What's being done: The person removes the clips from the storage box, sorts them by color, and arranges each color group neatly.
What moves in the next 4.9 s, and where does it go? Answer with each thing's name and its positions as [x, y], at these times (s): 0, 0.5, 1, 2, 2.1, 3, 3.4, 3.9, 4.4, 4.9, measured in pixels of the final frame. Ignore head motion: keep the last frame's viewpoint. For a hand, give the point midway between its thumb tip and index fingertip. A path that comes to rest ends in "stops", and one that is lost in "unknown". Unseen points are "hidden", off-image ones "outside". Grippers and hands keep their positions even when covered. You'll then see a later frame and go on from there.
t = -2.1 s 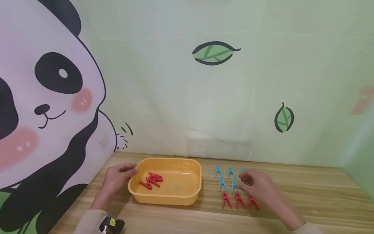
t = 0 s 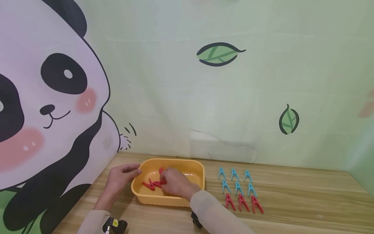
red clothespin: [158, 184] [161, 188] [171, 180] [217, 188] [222, 193] [232, 217] [233, 218] stops
right hand: [162, 180] [164, 184] [169, 178] [211, 185] [214, 189] [228, 212] [228, 213] [228, 211] [227, 207] [202, 186]

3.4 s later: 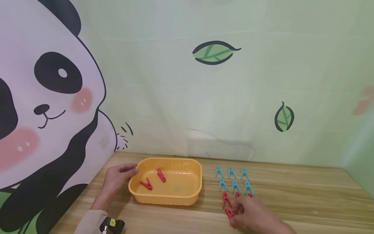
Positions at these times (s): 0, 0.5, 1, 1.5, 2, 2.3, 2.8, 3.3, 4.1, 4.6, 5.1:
red clothespin: [161, 175] [161, 175] [161, 175] [161, 175] [161, 175] [161, 175] [161, 175] [161, 173] [161, 176] [166, 171] [180, 169]
right hand: [225, 210] [225, 208] [224, 205] [199, 184] [176, 174] [171, 172] [164, 172] [162, 172] [164, 174] [169, 170] [183, 167]

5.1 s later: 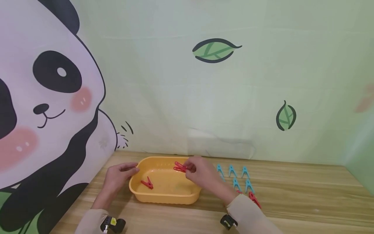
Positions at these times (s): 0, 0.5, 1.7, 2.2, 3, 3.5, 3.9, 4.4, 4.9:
red clothespin: [181, 168] [208, 172] [247, 215] [248, 223] [245, 220] stops
right hand: [184, 166] [208, 170] [241, 200] [237, 203] [235, 205] [236, 192] [224, 169] [182, 169] [166, 171]

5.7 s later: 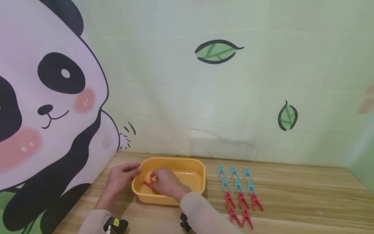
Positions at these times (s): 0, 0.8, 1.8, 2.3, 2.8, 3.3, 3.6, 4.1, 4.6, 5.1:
red clothespin: [150, 184] [153, 185] [210, 173] [241, 191] [262, 210] [263, 221] stops
right hand: [151, 177] [157, 180] [204, 170] [232, 187] [251, 204] [254, 210] [255, 209] [251, 212] [251, 210] [252, 205]

